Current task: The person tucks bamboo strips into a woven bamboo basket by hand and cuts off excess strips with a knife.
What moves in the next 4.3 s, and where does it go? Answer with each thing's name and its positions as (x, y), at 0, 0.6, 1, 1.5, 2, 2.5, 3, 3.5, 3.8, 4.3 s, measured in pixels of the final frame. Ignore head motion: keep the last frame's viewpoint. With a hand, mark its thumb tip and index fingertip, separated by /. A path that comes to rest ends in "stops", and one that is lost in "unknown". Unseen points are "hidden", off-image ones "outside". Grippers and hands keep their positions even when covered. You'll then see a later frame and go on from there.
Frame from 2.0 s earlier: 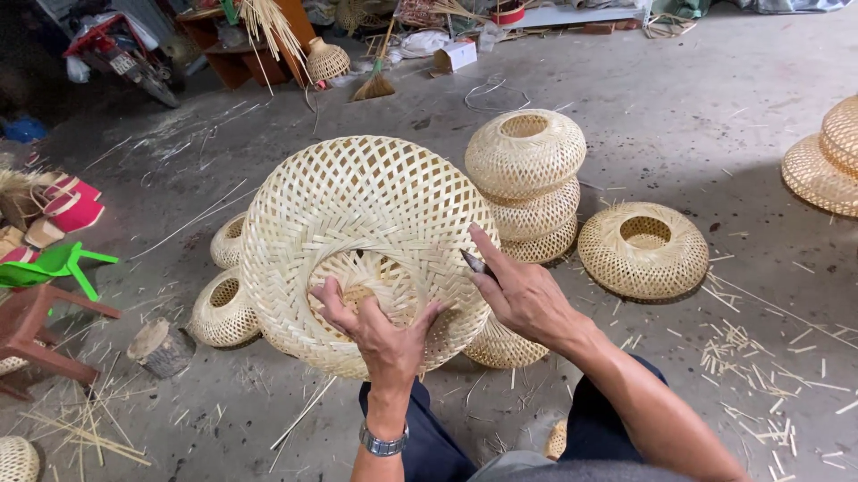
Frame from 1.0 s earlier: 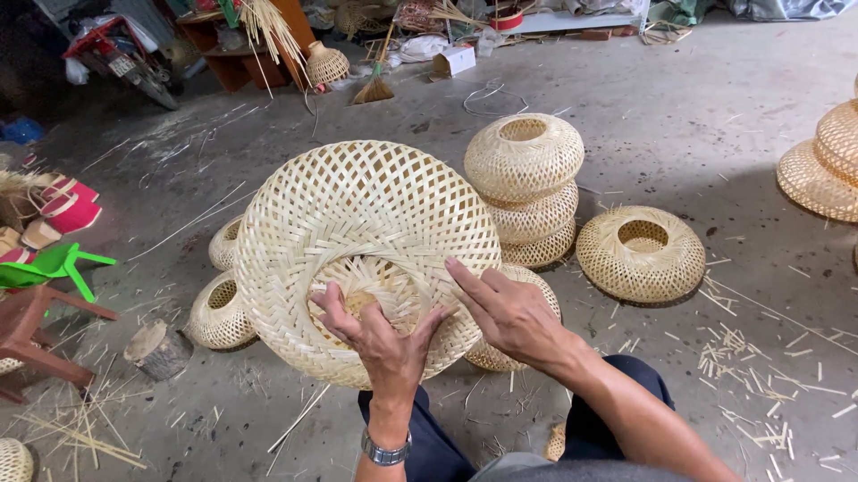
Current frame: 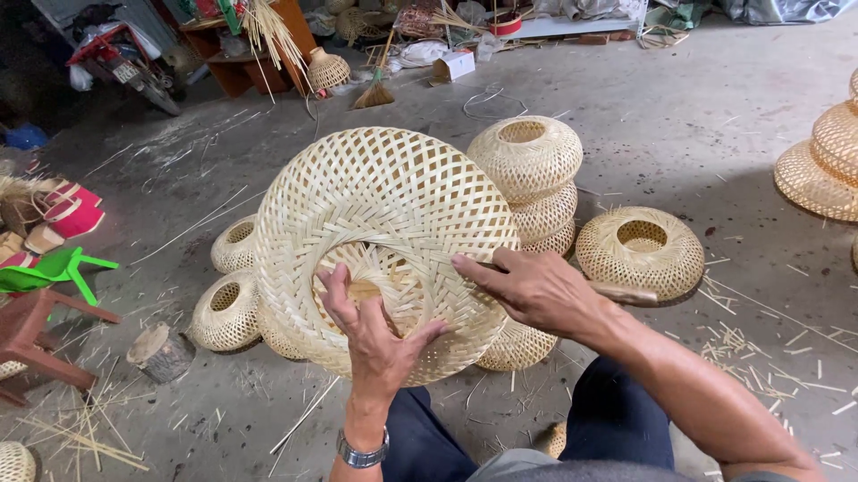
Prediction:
large woven bamboo basket: (385, 254) (387, 265) (388, 259) (400, 266) (397, 256) (398, 250) (400, 254) (402, 252) (405, 251) (396, 235)
long wooden-handled knife: (563, 284) (555, 338) (545, 310) (551, 266) (548, 275) (542, 294) (544, 308) (545, 311) (546, 305) (554, 330)
left hand: (450, 329)/(387, 303) (386, 296)/(362, 295) (392, 277)/(361, 282) (402, 277)/(361, 272) (410, 271)/(365, 256) (407, 268)/(371, 251) (404, 267)/(368, 254) (407, 268)/(373, 253) (405, 265)/(373, 251) (372, 262)/(359, 247)
right hand: (478, 296)/(455, 259) (527, 270)/(524, 246) (508, 289)/(507, 255) (490, 286)/(471, 264) (499, 306)/(472, 278) (494, 298)/(475, 272) (493, 311)/(489, 287) (497, 316)/(485, 296) (494, 312)/(482, 282) (501, 285)/(515, 233)

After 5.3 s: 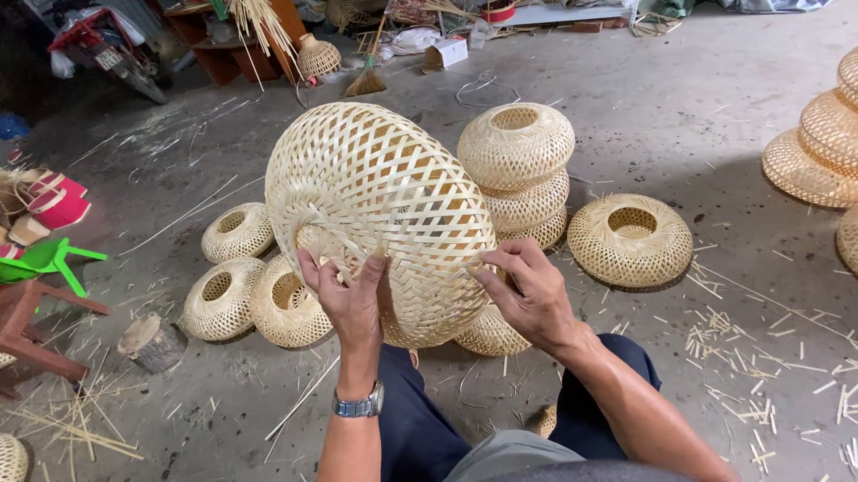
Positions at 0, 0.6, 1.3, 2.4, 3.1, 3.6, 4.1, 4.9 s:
large woven bamboo basket: (381, 225) (348, 241) (330, 251) (328, 261) (334, 262) (360, 272) (374, 263) (343, 231)
long wooden-handled knife: (532, 308) (532, 373) (514, 364) (499, 303) (531, 287) (549, 268) (527, 294) (507, 284)
left hand: (375, 258)/(353, 251) (365, 271)/(335, 275) (370, 287)/(340, 296) (368, 297)/(333, 303) (367, 298)/(333, 301) (389, 290)/(340, 295) (398, 277)/(353, 282) (402, 256)/(349, 264)
right hand: (480, 277)/(482, 257) (514, 303)/(495, 299) (473, 307)/(471, 276) (455, 290)/(447, 243) (450, 291)/(423, 251) (482, 284)/(435, 267) (472, 287)/(452, 254) (462, 269)/(449, 237)

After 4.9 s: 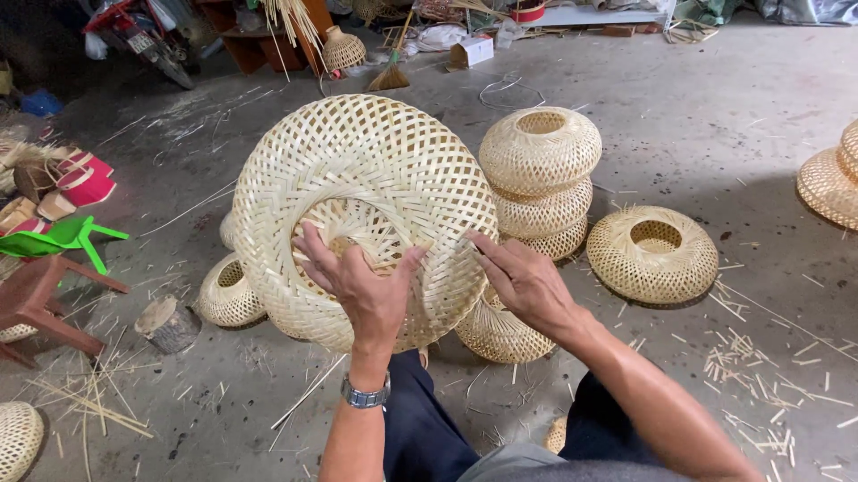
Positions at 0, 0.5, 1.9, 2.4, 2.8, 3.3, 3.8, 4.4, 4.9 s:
large woven bamboo basket: (365, 222) (356, 223) (349, 221) (360, 219) (368, 226) (395, 245) (402, 249) (422, 280) (409, 251)
long wooden-handled knife: (526, 285) (522, 303) (520, 341) (558, 281) (564, 274) (587, 269) (575, 283) (603, 262) (643, 250)
left hand: (422, 251)/(368, 255) (418, 250)/(363, 254) (403, 254)/(353, 263) (402, 265)/(356, 270) (399, 272)/(352, 279) (395, 277)/(361, 266) (388, 276)/(369, 249) (389, 275)/(380, 248) (391, 274)/(377, 254)
right hand: (481, 267)/(469, 235) (476, 286)/(488, 231) (466, 329)/(449, 294) (489, 270)/(493, 207) (487, 263)/(487, 201) (517, 272)/(470, 252) (518, 278)/(501, 218) (509, 304)/(468, 285) (563, 214)/(575, 156)

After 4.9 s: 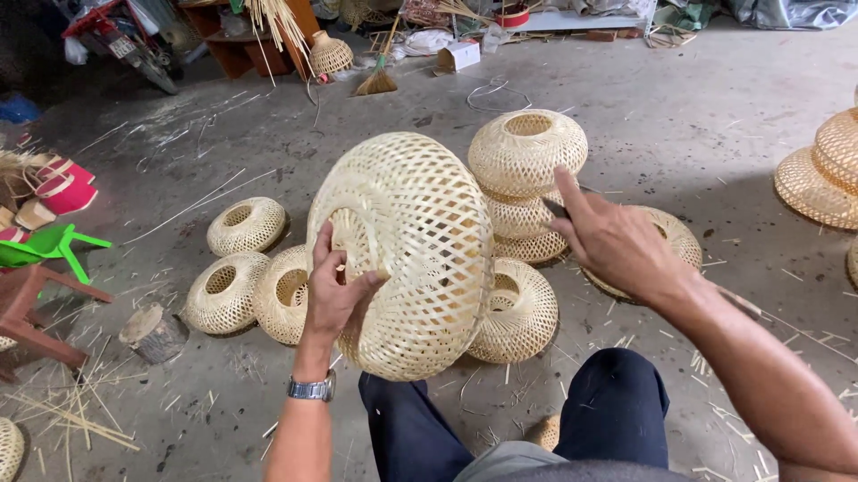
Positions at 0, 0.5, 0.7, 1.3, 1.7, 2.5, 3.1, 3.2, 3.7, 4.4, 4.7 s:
large woven bamboo basket: (399, 254) (376, 231) (362, 233) (350, 235) (358, 245) (313, 224) (277, 223) (275, 223) (279, 224) (283, 222) (253, 212)
long wooden-handled knife: (630, 249) (523, 317) (520, 312) (538, 306) (549, 303) (496, 317) (504, 337) (504, 337) (503, 332) (499, 327) (500, 320)
left hand: (382, 278)/(368, 258) (380, 273)/(350, 271) (386, 270)/(345, 277) (403, 273)/(354, 284) (377, 273)/(341, 288) (383, 289)/(333, 298) (393, 295)/(329, 302) (394, 295)/(331, 303) (396, 295)/(333, 302) (387, 296)/(326, 305) (388, 299)/(325, 307)
right hand: (551, 215)/(562, 158) (482, 306)/(487, 251) (470, 303)/(471, 245) (447, 286)/(439, 250) (521, 233)/(523, 197) (450, 299)/(467, 235) (454, 296)/(466, 235) (457, 292)/(469, 235) (454, 292)/(466, 236) (452, 300)/(465, 233) (454, 300)/(468, 233)

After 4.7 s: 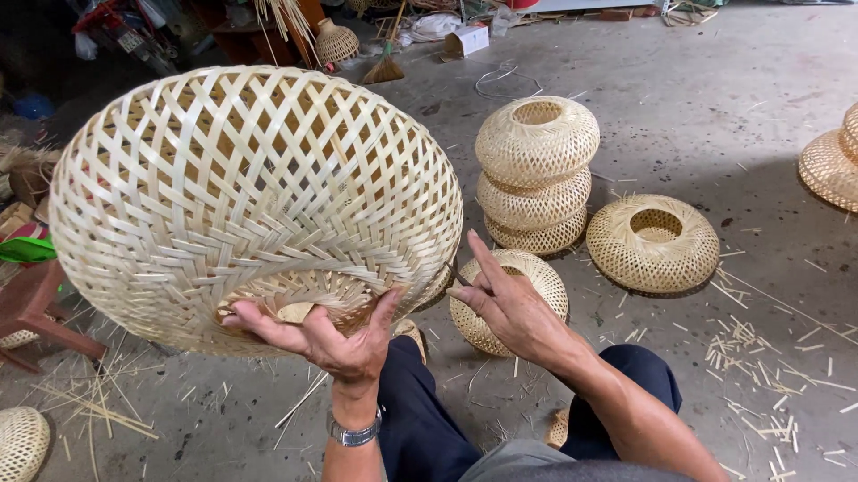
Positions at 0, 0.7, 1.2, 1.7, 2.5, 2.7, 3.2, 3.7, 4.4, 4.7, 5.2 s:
large woven bamboo basket: (257, 210) (277, 241) (372, 269) (369, 254) (393, 256) (393, 257) (381, 251) (353, 240) (336, 245) (322, 240) (315, 241)
long wooden-handled knife: (509, 319) (523, 314) (531, 311) (505, 391) (529, 308) (525, 309) (529, 325) (530, 338) (520, 327) stops
left hand: (395, 297)/(332, 306) (405, 292)/(346, 309) (399, 296)/(363, 312) (397, 285)/(361, 302) (388, 292)/(368, 287) (387, 294)/(367, 288) (368, 295)/(355, 282) (382, 308)/(348, 305) (394, 313)/(344, 309) (398, 313)/(341, 312) (405, 316)/(344, 316)
right hand: (462, 298)/(476, 229) (448, 281)/(452, 241) (471, 306)/(458, 268) (456, 404)/(435, 367) (470, 297)/(480, 271) (469, 300)/(477, 278) (496, 303)/(492, 261) (478, 300)/(479, 249) (471, 305)/(480, 244) (470, 302)/(482, 238) (467, 302)/(471, 243)

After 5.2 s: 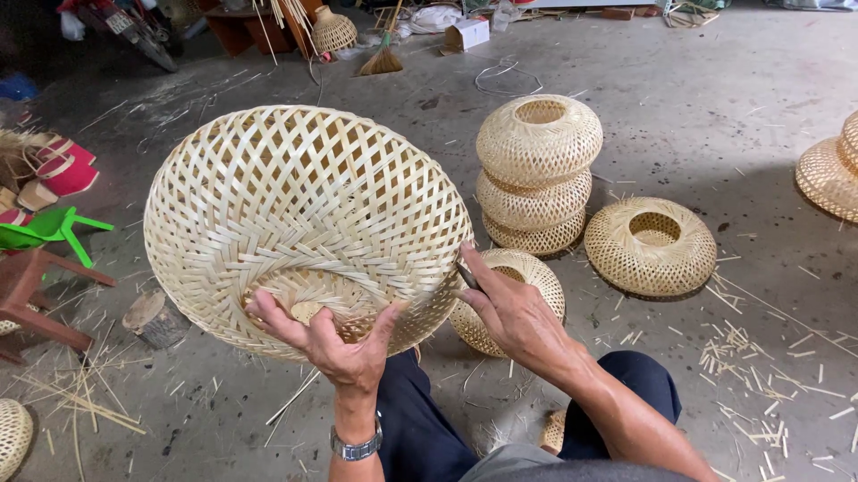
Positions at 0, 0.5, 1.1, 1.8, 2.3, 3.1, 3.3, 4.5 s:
large woven bamboo basket: (310, 233) (320, 248) (363, 258) (363, 260) (378, 233) (385, 244) (383, 244) (348, 235)
long wooden-handled knife: (512, 321) (482, 373) (512, 312) (531, 316) (512, 327) (518, 309) (518, 311) (551, 285)
left hand: (401, 312)/(338, 310) (408, 301)/(351, 311) (412, 308)/(357, 306) (391, 313)/(345, 303) (361, 271)/(336, 256) (369, 267)/(348, 260) (367, 268)/(348, 260) (386, 268)/(327, 260)
right hand: (464, 299)/(470, 239) (423, 380)/(402, 338) (454, 300)/(465, 272) (493, 274)/(507, 243) (463, 315)/(481, 254) (461, 296)/(468, 272) (459, 297)/(467, 273) (458, 300)/(444, 241)

